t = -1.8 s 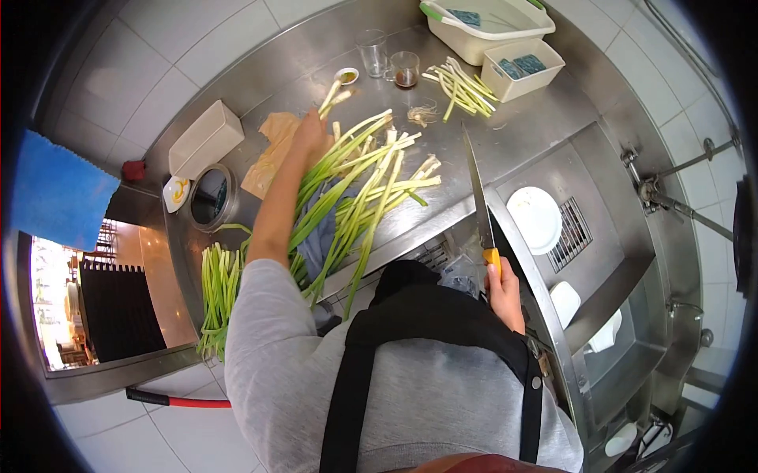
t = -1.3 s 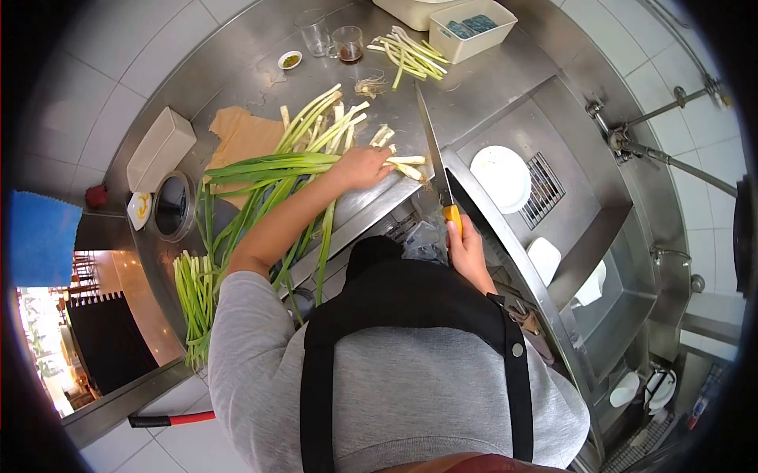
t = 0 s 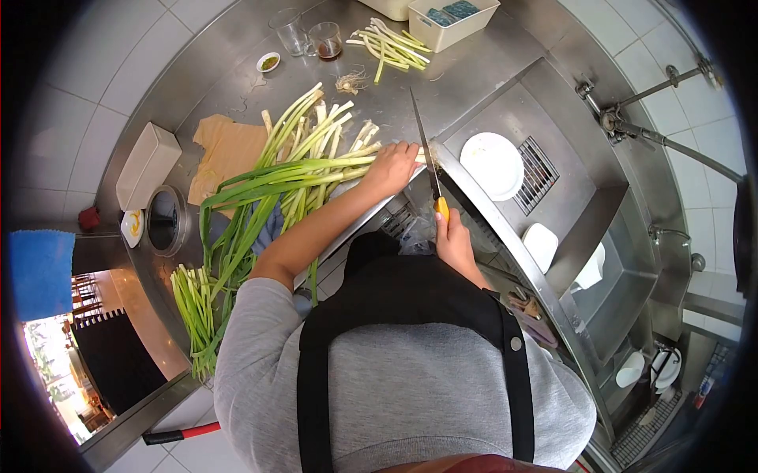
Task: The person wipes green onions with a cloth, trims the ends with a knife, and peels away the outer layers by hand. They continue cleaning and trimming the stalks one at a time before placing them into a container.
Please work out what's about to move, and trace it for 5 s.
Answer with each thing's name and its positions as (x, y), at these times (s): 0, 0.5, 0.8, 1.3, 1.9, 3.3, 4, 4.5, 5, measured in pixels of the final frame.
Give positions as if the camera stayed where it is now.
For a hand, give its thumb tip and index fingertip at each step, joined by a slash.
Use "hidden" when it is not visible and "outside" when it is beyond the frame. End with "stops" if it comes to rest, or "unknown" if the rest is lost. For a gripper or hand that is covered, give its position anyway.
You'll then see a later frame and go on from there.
orange-handled knife: (431, 171) (421, 167) (420, 151) (429, 150) (417, 159) (465, 174) (462, 172) (486, 174) (406, 190)
bunch of green onions: (310, 173) (308, 175) (307, 178) (305, 177) (297, 178) (296, 180) (260, 153) (253, 154) (253, 154)
onion root ends: hidden hidden hidden hidden (432, 145) (432, 145) (432, 145) (407, 139) (140, 204)
left hand: (417, 165)/(415, 150) (416, 164)/(414, 153) (413, 164)/(413, 154) (415, 164)/(412, 154) (414, 162)/(409, 151) (420, 166)/(413, 156) (350, 100)/(330, 68) (415, 148)/(419, 139) (160, 195)/(138, 190)
right hand: (439, 213)/(445, 217) (435, 216)/(443, 220) (427, 192)/(438, 198) (427, 175)/(440, 181) (425, 167)/(437, 172) (439, 175)/(447, 184) (437, 168)/(439, 177) (479, 177)/(469, 185) (462, 193)/(457, 198)

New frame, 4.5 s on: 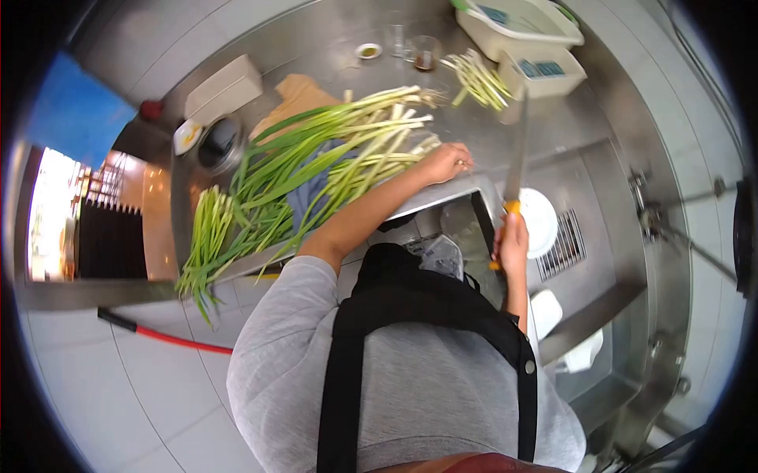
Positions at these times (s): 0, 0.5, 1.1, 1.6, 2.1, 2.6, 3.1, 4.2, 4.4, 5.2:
orange-handled knife: (515, 175) (440, 172) (399, 106) (471, 112) (462, 94) (404, 95) (380, 88) stops
blue-gray cloth: (315, 183) (315, 183) (315, 183) (315, 183) (315, 183) (315, 183) (308, 181) (472, 111) (438, 133) (387, 133)
clump of onion roots: (434, 97) (434, 97) (434, 97) (434, 97) (374, 112) (205, 139) hidden hidden hidden hidden
onion root ends: (463, 162) (207, 117) hidden hidden hidden hidden hidden hidden hidden hidden
left hand: (466, 171)/(473, 165) (229, 117)/(212, 104) (403, 146)/(394, 116) (428, 106)/(434, 101) (375, 117)/(375, 105) (204, 136)/(200, 131) (297, 191)/(289, 194) (346, 168)/(334, 165) (336, 171)/(326, 154) (310, 120)/(309, 112)
right hand: (512, 213)/(501, 219) (492, 223)/(486, 229) (471, 175)/(484, 177) (497, 198)/(505, 197) (483, 141)/(493, 133) (457, 141)/(469, 125) (438, 170)/(448, 154) (493, 103)/(458, 88) (468, 118)/(433, 108) (382, 119)/(368, 113)

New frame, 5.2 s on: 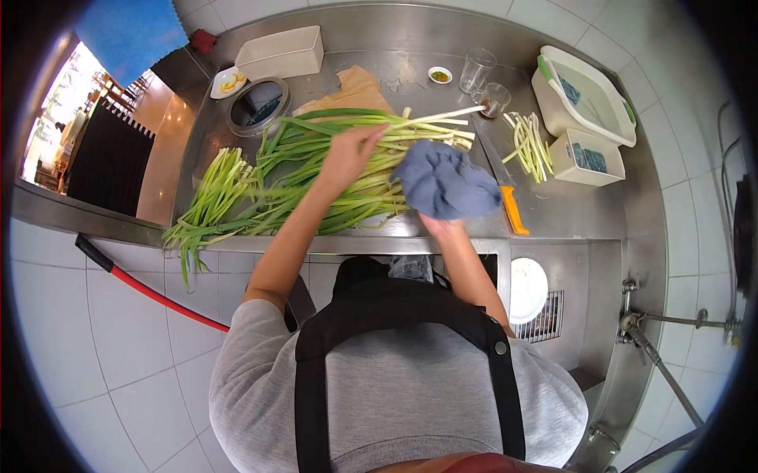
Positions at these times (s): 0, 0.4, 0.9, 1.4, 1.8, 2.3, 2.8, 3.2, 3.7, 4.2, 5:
orange-handled knife: (500, 173) (500, 173) (500, 173) (500, 173) (500, 173) (500, 173) (500, 173) (500, 173) (500, 173) (491, 175) (484, 165)
blue-gray cloth: (447, 181) (414, 160) (443, 140) (460, 152) (447, 161) (471, 131) (395, 173) (381, 217) (370, 189) stops
thin green onion: (409, 123) (418, 132) (449, 113) (425, 160) (396, 132) (405, 171) (388, 140) (297, 151) (300, 149) (197, 164) (235, 189)
left hand: (376, 134)/(377, 125) (386, 166)/(384, 163) (360, 143)/(356, 141) (396, 181)/(390, 193) (366, 177)/(372, 199) (357, 208)/(359, 227) (352, 192)/(356, 199) (255, 136)/(269, 130) (321, 163)/(305, 165) (207, 171)/(201, 172) (242, 190)/(238, 195)
right hand: (448, 167)/(436, 153) (409, 146)/(403, 143) (444, 127)/(440, 117) (462, 138)/(457, 134) (451, 153)/(440, 144) (478, 117)/(464, 108) (392, 161)/(388, 150) (373, 198)/(373, 179) (404, 169)/(416, 153) (511, 186)/(518, 181) (499, 194)/(507, 188)

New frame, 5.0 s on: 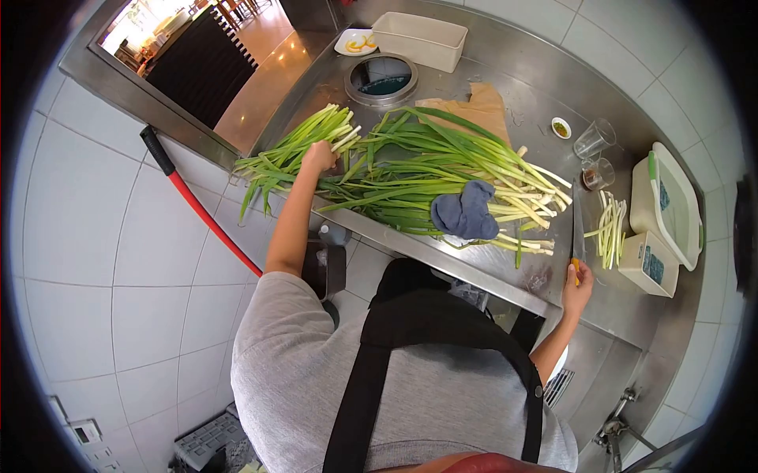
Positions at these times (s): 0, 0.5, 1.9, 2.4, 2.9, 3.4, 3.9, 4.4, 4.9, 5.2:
orange-handled knife: (577, 239) (578, 244) (600, 255) (552, 230) (582, 261) (574, 261) stops
blue-gray cloth: (465, 212) (465, 212) (465, 212) (465, 212) (465, 212) (465, 212) (483, 212) (550, 268) (532, 252) (487, 217)
thin green onion: (332, 149) (348, 137) (526, 177) (554, 214) (543, 186) (584, 221) hidden hidden hidden hidden
left hand: (338, 153)/(332, 156) (357, 135)/(363, 133) (510, 189)/(510, 198) (526, 213)/(524, 216) (529, 212)/(526, 218) (527, 289)/(527, 287) (476, 210)/(473, 196) (476, 195)/(479, 187) (479, 180)/(471, 173) (478, 192)/(478, 193)
right hand: (572, 266)/(580, 263) (583, 271)/(592, 271) (581, 276)/(580, 281) (541, 263)/(536, 270) (571, 281)/(582, 285) (571, 237)/(564, 247) (542, 248)/(547, 243) (588, 272)/(564, 239) (579, 264)/(544, 223) (500, 202)/(486, 195)

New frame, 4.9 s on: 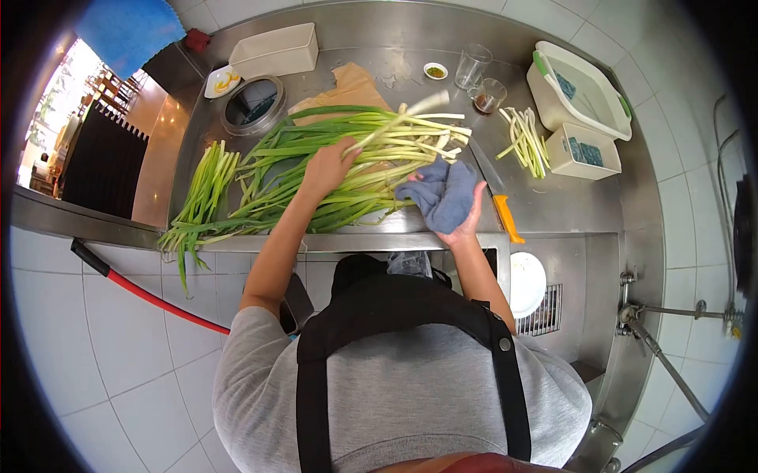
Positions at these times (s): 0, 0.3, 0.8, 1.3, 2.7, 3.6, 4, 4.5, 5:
blue-gray cloth: (441, 193) (375, 182) (387, 137) (379, 146) (364, 143) (387, 120) (473, 66) (405, 116) (353, 155)
thick green onion: (365, 141) (372, 154) (343, 193) (292, 188) (357, 153) (352, 173) (323, 202) (303, 170) (356, 145)
left hand: (358, 152)/(350, 150) (363, 163)/(365, 164) (325, 214)/(331, 223) (286, 203)/(302, 210) (347, 170)/(349, 174) (333, 200)/(337, 209) (304, 236)/(312, 247) (301, 195)/(309, 199) (348, 163)/(353, 168)
right hand: (492, 181)/(438, 160) (380, 162)/(367, 162) (394, 93)/(382, 97) (372, 112)/(392, 105) (371, 133)/(366, 125) (390, 106)/(380, 103) (480, 51)/(472, 46) (470, 99)/(419, 88) (365, 140)/(359, 136)

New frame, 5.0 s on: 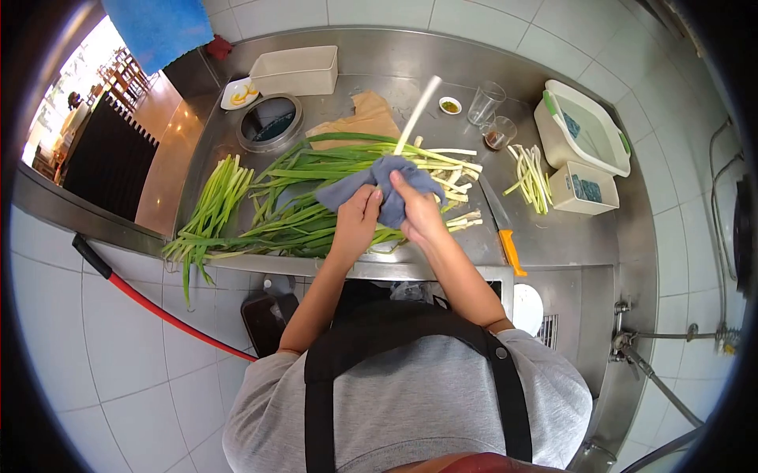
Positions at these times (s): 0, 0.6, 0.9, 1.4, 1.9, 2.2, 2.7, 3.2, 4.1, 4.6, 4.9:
orange-handled knife: (500, 220) (500, 220) (500, 220) (500, 220) (500, 220) (500, 220) (500, 220) (504, 220) (497, 275) (489, 279) (488, 273)
blue-gray cloth: (384, 188) (374, 176) (400, 183) (424, 214) (439, 188) (441, 172) (443, 159) (400, 184) stops
thick green onion: (384, 177) (382, 173) (378, 164) (336, 127) (382, 153) (401, 189) (364, 226) (350, 220) (467, 265) stops
left hand: (375, 195)/(379, 200) (360, 191)/(367, 203) (372, 127)/(375, 142) (271, 79)/(287, 85) (382, 164)/(385, 167) (395, 199)/(387, 207) (343, 250)/(339, 262) (341, 239)/(348, 235) (470, 270)/(477, 265) stops
right hand: (394, 174)/(386, 169) (392, 168)/(386, 162) (385, 178)/(382, 172) (421, 218)/(421, 205) (446, 199)/(435, 178) (466, 166)/(447, 152) (457, 139)/(449, 134) (499, 236)/(519, 235) (495, 310)/(490, 318) (488, 309)/(490, 317) (487, 304)/(488, 313)

